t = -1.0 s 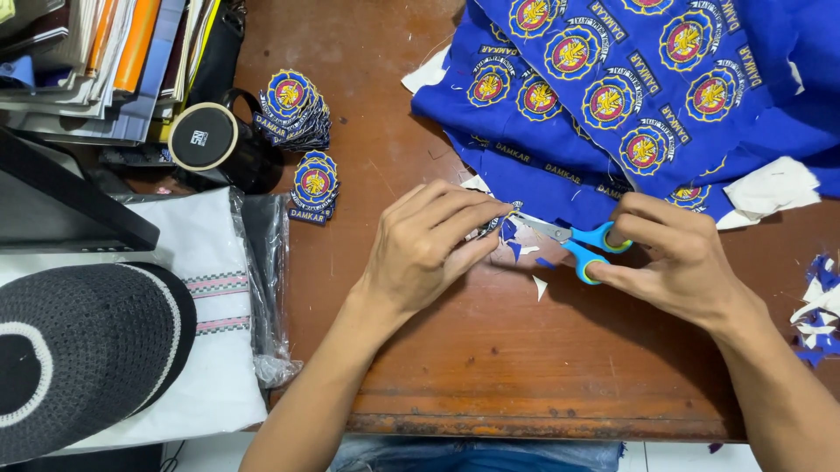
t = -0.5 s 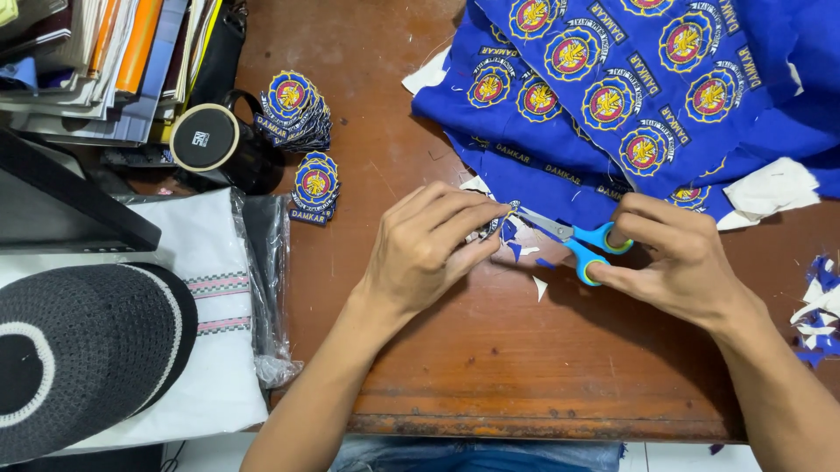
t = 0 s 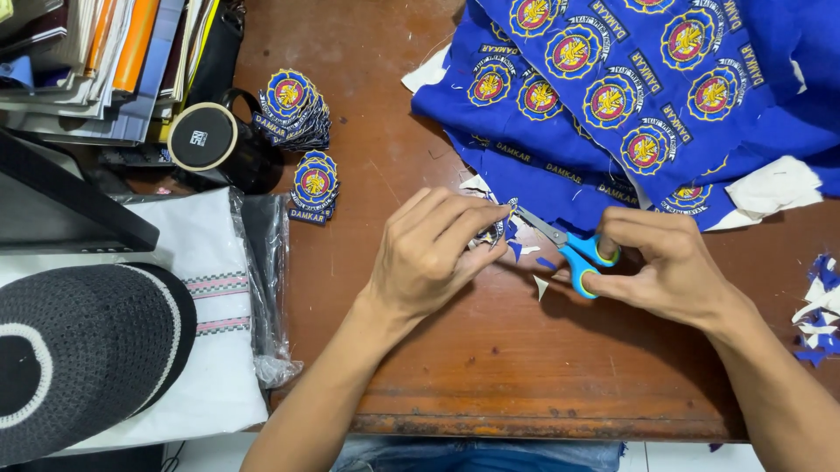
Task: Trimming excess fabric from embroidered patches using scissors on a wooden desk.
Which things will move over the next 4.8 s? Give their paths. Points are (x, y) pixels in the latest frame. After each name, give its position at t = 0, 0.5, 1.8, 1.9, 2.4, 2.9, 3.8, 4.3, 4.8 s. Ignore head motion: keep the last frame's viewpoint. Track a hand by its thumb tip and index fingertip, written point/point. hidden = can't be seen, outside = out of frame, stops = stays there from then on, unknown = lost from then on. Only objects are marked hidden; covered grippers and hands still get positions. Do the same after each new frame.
blue-handled scissors: (567, 244) (568, 243) (599, 223) (592, 231) (588, 231) (573, 238) (578, 234) (593, 218) (591, 210)
embroidered DAMKAR patch: (491, 229) (492, 231) (538, 237) (542, 242) (541, 245) (538, 244) (539, 237) (552, 245) (554, 252)
left hand: (512, 232)/(501, 212) (513, 235)/(504, 215) (538, 241)/(535, 226) (547, 248)/(542, 231) (554, 249)/(556, 234) (552, 249)/(550, 246) (545, 248)/(542, 198) (561, 240)/(550, 226) (556, 245)/(552, 236)
right hand: (582, 268)/(624, 266) (578, 270)/(620, 267) (575, 257)/(625, 261) (572, 261)/(622, 263) (582, 260)/(620, 263) (571, 252)/(611, 266) (575, 247)/(612, 264) (577, 246)/(616, 252) (577, 246)/(617, 248)

